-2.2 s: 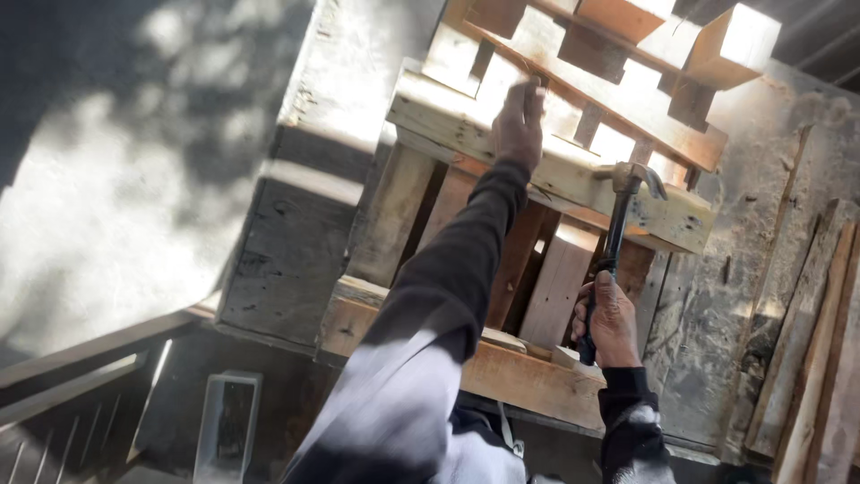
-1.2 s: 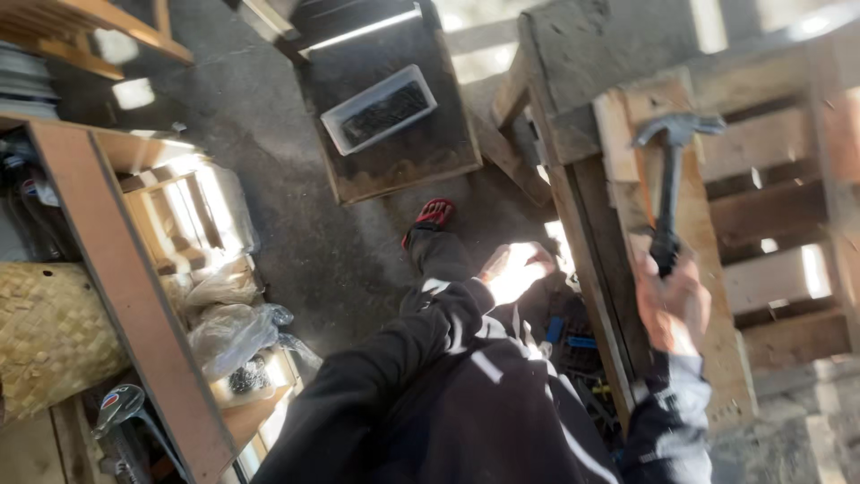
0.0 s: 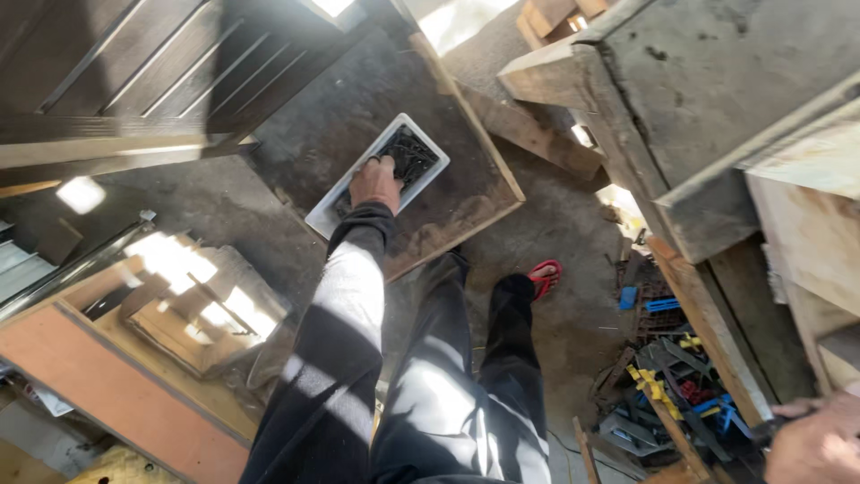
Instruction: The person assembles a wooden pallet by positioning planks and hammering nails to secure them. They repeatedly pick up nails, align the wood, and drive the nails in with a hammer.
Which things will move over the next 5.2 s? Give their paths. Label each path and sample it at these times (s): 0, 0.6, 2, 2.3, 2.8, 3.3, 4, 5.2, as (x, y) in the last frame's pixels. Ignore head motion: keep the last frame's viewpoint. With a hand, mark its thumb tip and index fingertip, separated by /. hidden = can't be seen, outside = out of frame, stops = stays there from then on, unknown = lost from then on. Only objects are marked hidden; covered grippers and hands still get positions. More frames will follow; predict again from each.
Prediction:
claw hammer with black handle: (779, 428) hidden (457, 240) (456, 241) (454, 238) (511, 248) (821, 447) outside
handful of dark nails: hidden hidden (383, 196) (391, 191) (368, 211) (395, 199) (750, 438) outside
left hand: (403, 180)/(390, 162) (383, 185)/(378, 172) (397, 200)/(383, 193) (403, 195)/(393, 187) (361, 192)/(373, 187) (376, 166)/(398, 189) (779, 408)/(789, 433) outside
right hand: (858, 386)/outside (828, 368)/outside (444, 288)/(448, 265) (444, 289)/(448, 266) (444, 290)/(446, 266) (488, 331)/(490, 288) outside/(760, 468) outside

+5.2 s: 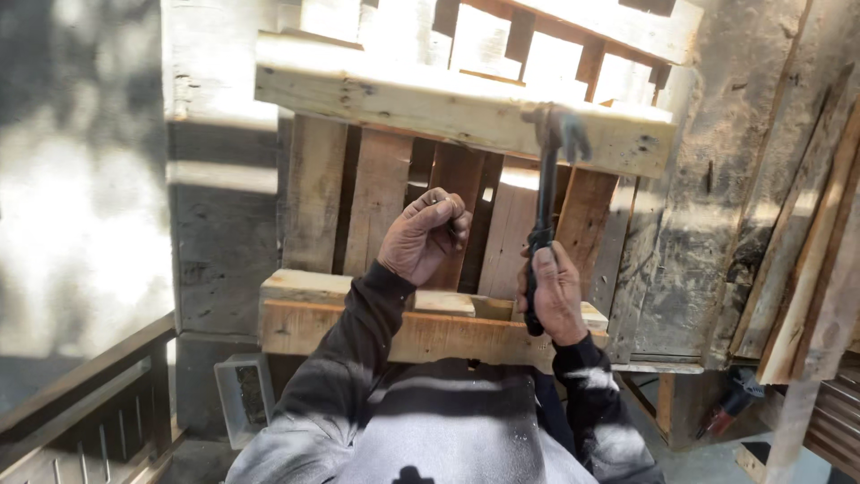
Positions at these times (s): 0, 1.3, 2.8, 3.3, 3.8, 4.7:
claw hammer with black handle: (544, 212) (645, 236) outside (663, 157) (535, 183) (718, 307)
wooden pallet: (457, 155) (457, 155) (457, 155) (457, 155) (457, 155) (436, 195)
handful of dark nails: (445, 223) hidden hidden hidden (455, 284) hidden
left hand: (445, 206)/(446, 209) (435, 19)/(446, 18) (386, 14)/(379, 1) outside (454, 270)/(473, 264) (450, 347)/(448, 349)
right hand: (540, 244)/(522, 252) (547, 274)/(550, 253) outside (613, 258)/(597, 244) (548, 238)/(542, 246) (599, 295)/(585, 284)

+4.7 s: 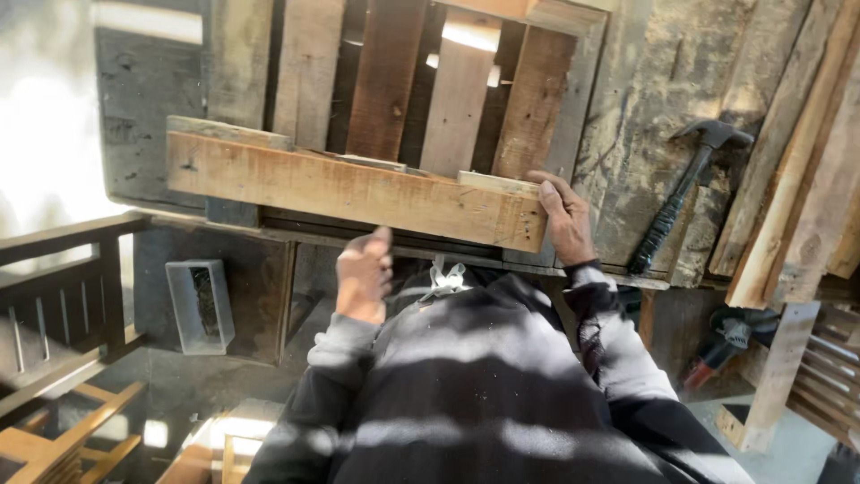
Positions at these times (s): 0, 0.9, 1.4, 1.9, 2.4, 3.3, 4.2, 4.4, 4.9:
wooden pallet: (396, 94) (381, 31) (301, 72) (327, 57) (370, 92) (396, 66) (304, 64) (302, 66) (298, 13)
left hand: (390, 233)/(391, 240) (269, 184)/(267, 180) (110, 155)/(114, 162) (143, 223)/(165, 249) (121, 118)/(126, 142) (346, 210)/(352, 215) (131, 185)/(150, 208) (122, 205)/(127, 215) (264, 193)/(268, 204)
right hand: (555, 190)/(544, 183) (485, 224)/(479, 218) (365, 105)/(376, 68) (407, 82)/(411, 87) (418, 144)/(396, 143) (515, 80)/(512, 74) (360, 198)/(367, 183) (367, 134)/(372, 118) outside

